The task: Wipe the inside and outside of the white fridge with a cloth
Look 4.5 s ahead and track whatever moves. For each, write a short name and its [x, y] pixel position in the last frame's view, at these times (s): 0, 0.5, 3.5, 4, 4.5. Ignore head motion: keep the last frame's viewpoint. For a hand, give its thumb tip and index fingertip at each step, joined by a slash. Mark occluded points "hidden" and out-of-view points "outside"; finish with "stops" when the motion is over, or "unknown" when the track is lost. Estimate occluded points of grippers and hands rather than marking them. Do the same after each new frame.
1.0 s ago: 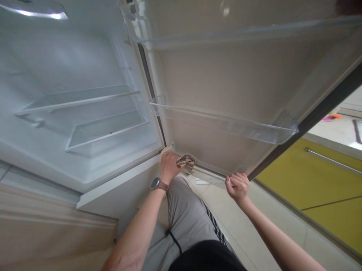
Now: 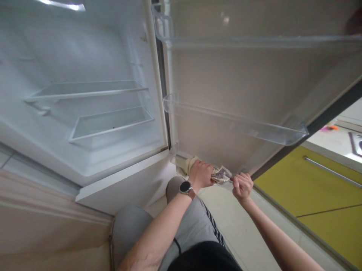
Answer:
beige patterned cloth: [212, 171] [188, 161] [215, 166] [188, 155] [191, 157]
white fridge door: [238, 90] [233, 87] [233, 84] [231, 88] [231, 86]
left hand: [214, 177]/[211, 172] [186, 163]/[185, 161] [223, 176]/[218, 172] [192, 160]/[185, 156] unknown

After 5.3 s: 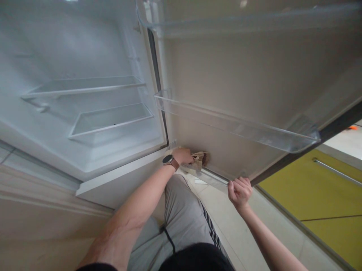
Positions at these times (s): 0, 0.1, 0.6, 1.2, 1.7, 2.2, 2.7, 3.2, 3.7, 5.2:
right hand: [229, 181]/[234, 193] [230, 180]/[235, 192] [234, 172]/[236, 184] [233, 173]/[236, 184] [233, 173]/[235, 184] [233, 173]/[236, 185] [233, 173]/[235, 185] [224, 168]/[222, 167] [209, 161]/[207, 161] [212, 157]/[211, 159]

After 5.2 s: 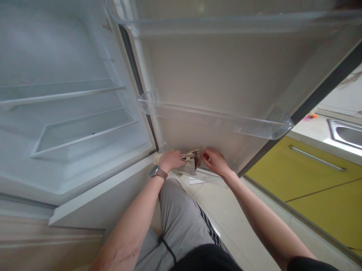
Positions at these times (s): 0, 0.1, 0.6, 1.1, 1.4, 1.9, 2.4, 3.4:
beige patterned cloth: [188, 161] [188, 161] [188, 162] [187, 161] [192, 163] [226, 168] [220, 171] [120, 145]
white fridge door: [216, 79] [216, 79] [216, 79] [206, 81] [208, 84] [198, 85] [198, 82] [217, 87]
left hand: [184, 161]/[180, 161] [185, 160]/[180, 161] [185, 160]/[180, 161] [184, 161]/[178, 161] [190, 161]/[184, 161] [229, 171]/[222, 171] [220, 179]/[214, 178] [116, 140]/[116, 135]
right hand: [203, 157]/[203, 158] [204, 157]/[203, 158] [211, 155]/[213, 160] [231, 184]/[229, 179] [226, 189]/[227, 178] [262, 158]/[262, 153] [261, 162]/[255, 155] [263, 163]/[256, 159]

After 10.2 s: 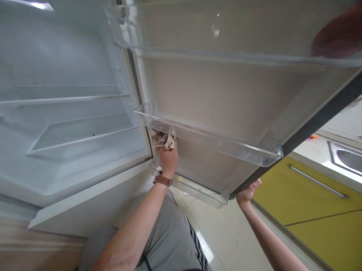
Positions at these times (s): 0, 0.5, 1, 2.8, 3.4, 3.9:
beige patterned cloth: [163, 141] [231, 173] [216, 175] [164, 148] [173, 163] [207, 178]
white fridge door: [210, 102] [209, 103] [207, 104] [210, 109] [206, 107] [202, 106]
left hand: [175, 140]/[177, 137] [234, 184]/[239, 183] [221, 188]/[226, 187] [171, 149]/[172, 150] [173, 157]/[171, 155] [206, 168]/[206, 168]

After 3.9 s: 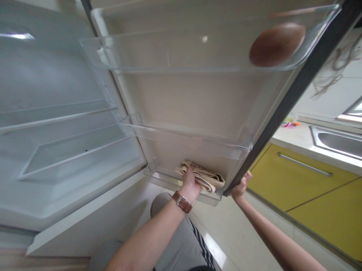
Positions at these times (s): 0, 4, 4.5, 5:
beige patterned cloth: [202, 176] hidden [230, 184] [170, 153]
white fridge door: [189, 109] [195, 116] [193, 115] [191, 115]
right hand: [245, 178]/[242, 171] [243, 182]/[241, 178] unknown

